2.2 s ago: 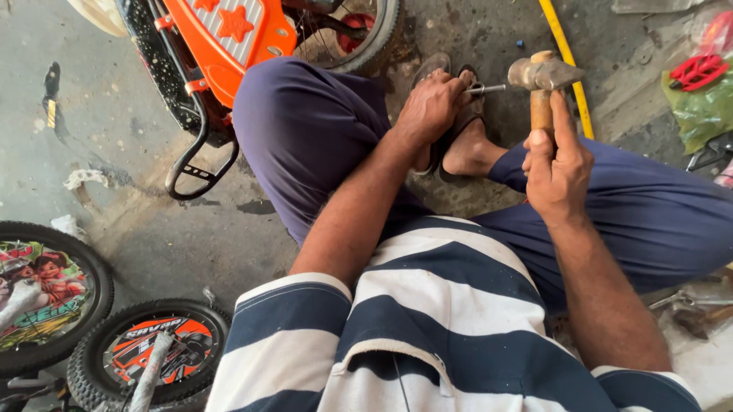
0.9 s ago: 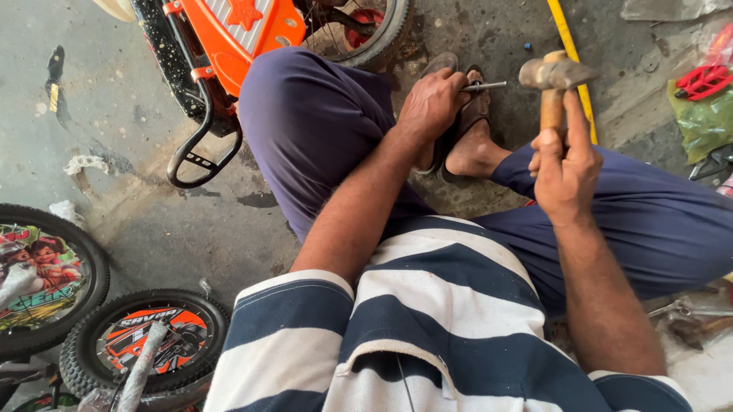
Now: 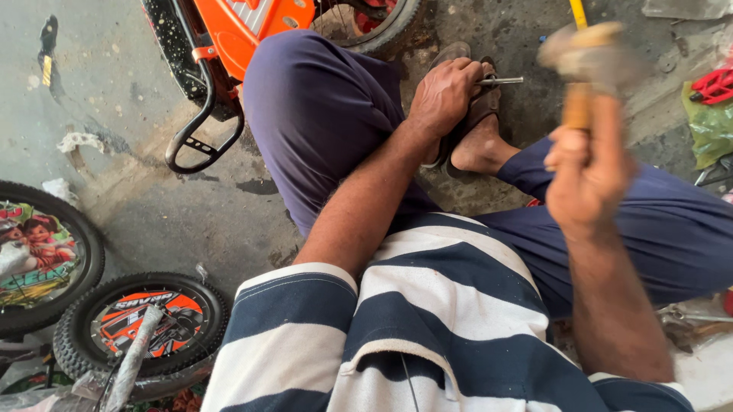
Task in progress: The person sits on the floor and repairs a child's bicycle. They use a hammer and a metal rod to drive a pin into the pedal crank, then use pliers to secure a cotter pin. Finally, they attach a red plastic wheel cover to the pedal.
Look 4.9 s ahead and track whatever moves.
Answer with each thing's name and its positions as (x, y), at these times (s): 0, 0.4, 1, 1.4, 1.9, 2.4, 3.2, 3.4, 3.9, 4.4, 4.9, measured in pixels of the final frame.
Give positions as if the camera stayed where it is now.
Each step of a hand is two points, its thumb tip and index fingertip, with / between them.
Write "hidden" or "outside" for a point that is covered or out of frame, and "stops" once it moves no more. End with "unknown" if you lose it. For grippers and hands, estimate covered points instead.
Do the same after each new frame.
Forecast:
wooden-handled hammer: (580, 94) (539, 92) (552, 107) (549, 104) (616, 102) (565, 95) (555, 107) (552, 107) (546, 109) (527, 104) (515, 107)
left hand: (478, 83)/(477, 75) (478, 83)/(485, 71) (477, 83)/(469, 80) (478, 87)/(475, 87) (477, 88)/(472, 91) (475, 89)/(474, 77) (470, 84)/(488, 69) (473, 86)/(489, 72) (480, 86)/(470, 86) stops
right hand: (573, 135)/(591, 97) (540, 119)/(555, 82) (547, 136)/(564, 98) (545, 134)/(561, 96) (586, 140)/(606, 101) (561, 127)/(578, 85) (549, 133)/(568, 97) (548, 134)/(568, 97) (542, 135)/(557, 99) (527, 132)/(542, 98) (523, 131)/(518, 105)

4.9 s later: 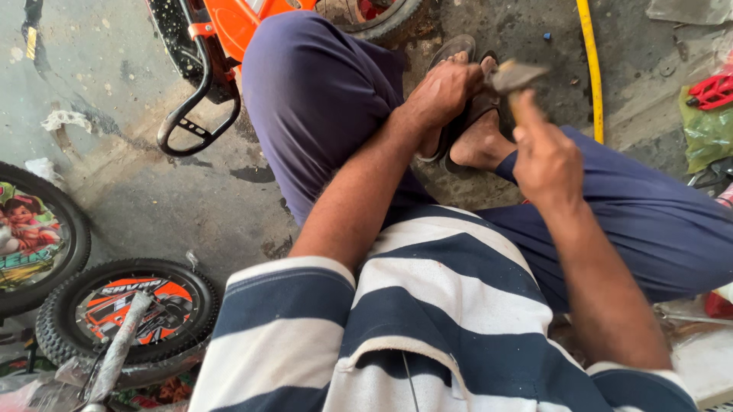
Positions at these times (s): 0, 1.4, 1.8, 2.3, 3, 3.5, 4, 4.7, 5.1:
wooden-handled hammer: (519, 101) (551, 104) (543, 103) (636, 89) (547, 103) (553, 98) (545, 100) (547, 102) (522, 100)
left hand: (472, 83)/(471, 85) (475, 86)/(489, 71) (476, 88)/(473, 81) (474, 82)/(474, 78) (479, 90)/(472, 83) stops
right hand: (526, 126)/(522, 98) (547, 131)/(562, 93) (543, 131)/(556, 93) (605, 116)/(649, 69) (545, 130)/(561, 98) (557, 129)/(579, 96) (544, 126)/(564, 89) (547, 128)/(565, 91) (530, 125)/(533, 101)

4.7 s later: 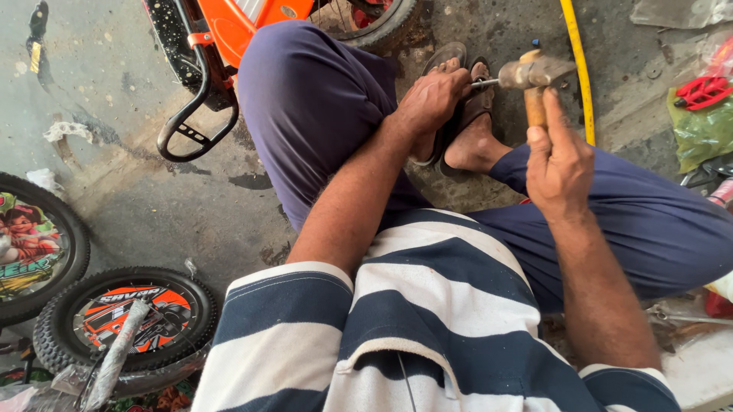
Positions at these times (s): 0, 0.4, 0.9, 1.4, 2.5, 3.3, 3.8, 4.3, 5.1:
wooden-handled hammer: (535, 100) (511, 98) (545, 104) (547, 94) (527, 103) (539, 105) (536, 99) (522, 91) (540, 93)
right hand: (536, 125)/(552, 88) (520, 122)/(521, 99) (542, 128)/(557, 98) (548, 129)/(566, 91) (528, 127)/(543, 95) (535, 134)/(555, 100) (540, 130)/(558, 96) (522, 114)/(537, 78) (542, 125)/(559, 93)

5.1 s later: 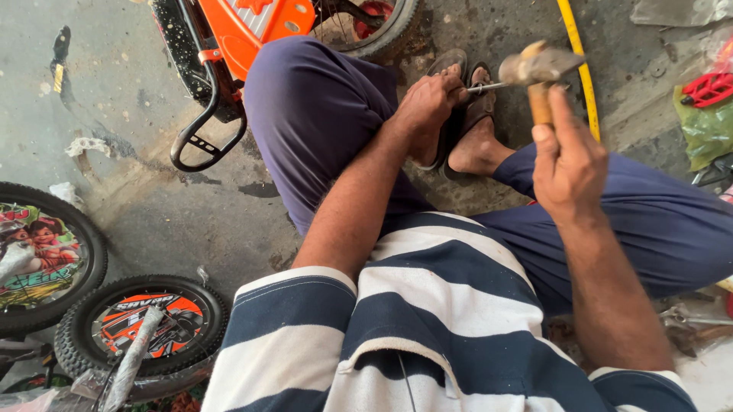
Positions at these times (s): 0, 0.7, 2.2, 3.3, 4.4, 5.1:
wooden-handled hammer: (539, 95) (570, 93) (570, 72) (504, 60) (480, 26) (455, 47)
thin steel pin: (486, 87) (483, 85) (517, 81) (474, 111) hidden hidden
small metal ring: hidden hidden (484, 86) (498, 80) hidden hidden
left hand: (464, 94)/(460, 91) (465, 92)/(460, 82) (484, 87)/(488, 74) (482, 106)/(487, 50) outside outside
right hand: (542, 127)/(558, 94) (568, 123)/(585, 89) (531, 85)/(556, 72) (462, 74)/(487, 55) (482, 56)/(491, 34) (451, 68)/(464, 48)

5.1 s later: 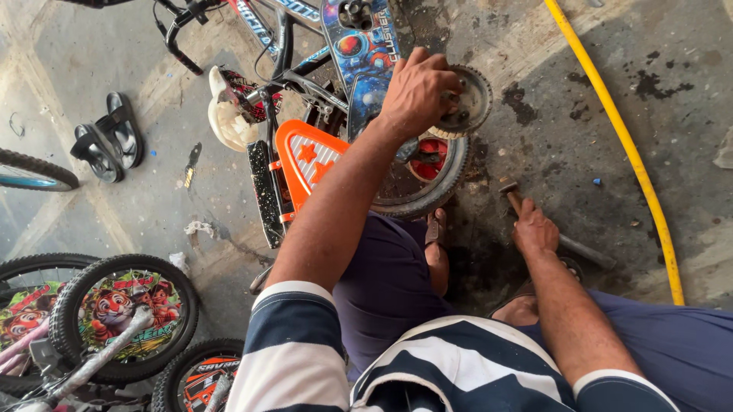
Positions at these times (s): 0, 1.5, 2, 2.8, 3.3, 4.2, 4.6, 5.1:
wooden-handled hammer: (519, 206) (538, 235) stops
small silver wrench: hidden hidden (688, 401) hidden hidden outside (509, 50) (437, 104)
grey metal pipe: (578, 248) (578, 248) (578, 248) (578, 248) (578, 248) (578, 248) (578, 248) (542, 229)
left hand: (455, 106)/(459, 90) (424, 89)/(425, 71) (420, 70)/(423, 52) (441, 83)/(433, 48) (402, 93)/(403, 61) (502, 154)/(519, 125) (500, 84)/(495, 84) (432, 93)/(421, 97)
right hand: (515, 220)/(529, 204) outside (578, 325)/(601, 319) (679, 372)/(693, 375) (689, 359)/(698, 364) outside (544, 197)/(554, 187) (546, 241)/(554, 224)

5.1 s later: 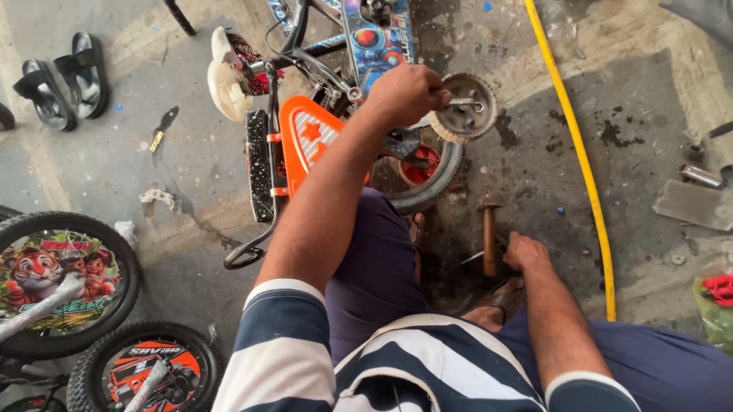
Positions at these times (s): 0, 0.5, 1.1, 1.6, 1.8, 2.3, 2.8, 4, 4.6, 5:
grey metal pipe: (506, 243) (574, 218) (490, 147) (523, 118) (506, 152) (495, 147) (496, 141) (529, 115) (531, 108) (576, 101)
right hand: (508, 254)/(516, 240) (574, 234)/(583, 222) (486, 157)/(507, 112) (509, 139)/(542, 96) (496, 142)/(527, 101) (497, 139)/(529, 98) (490, 151)/(515, 110) (525, 123)/(563, 80) (527, 129)/(565, 88) (558, 129)/(603, 88)

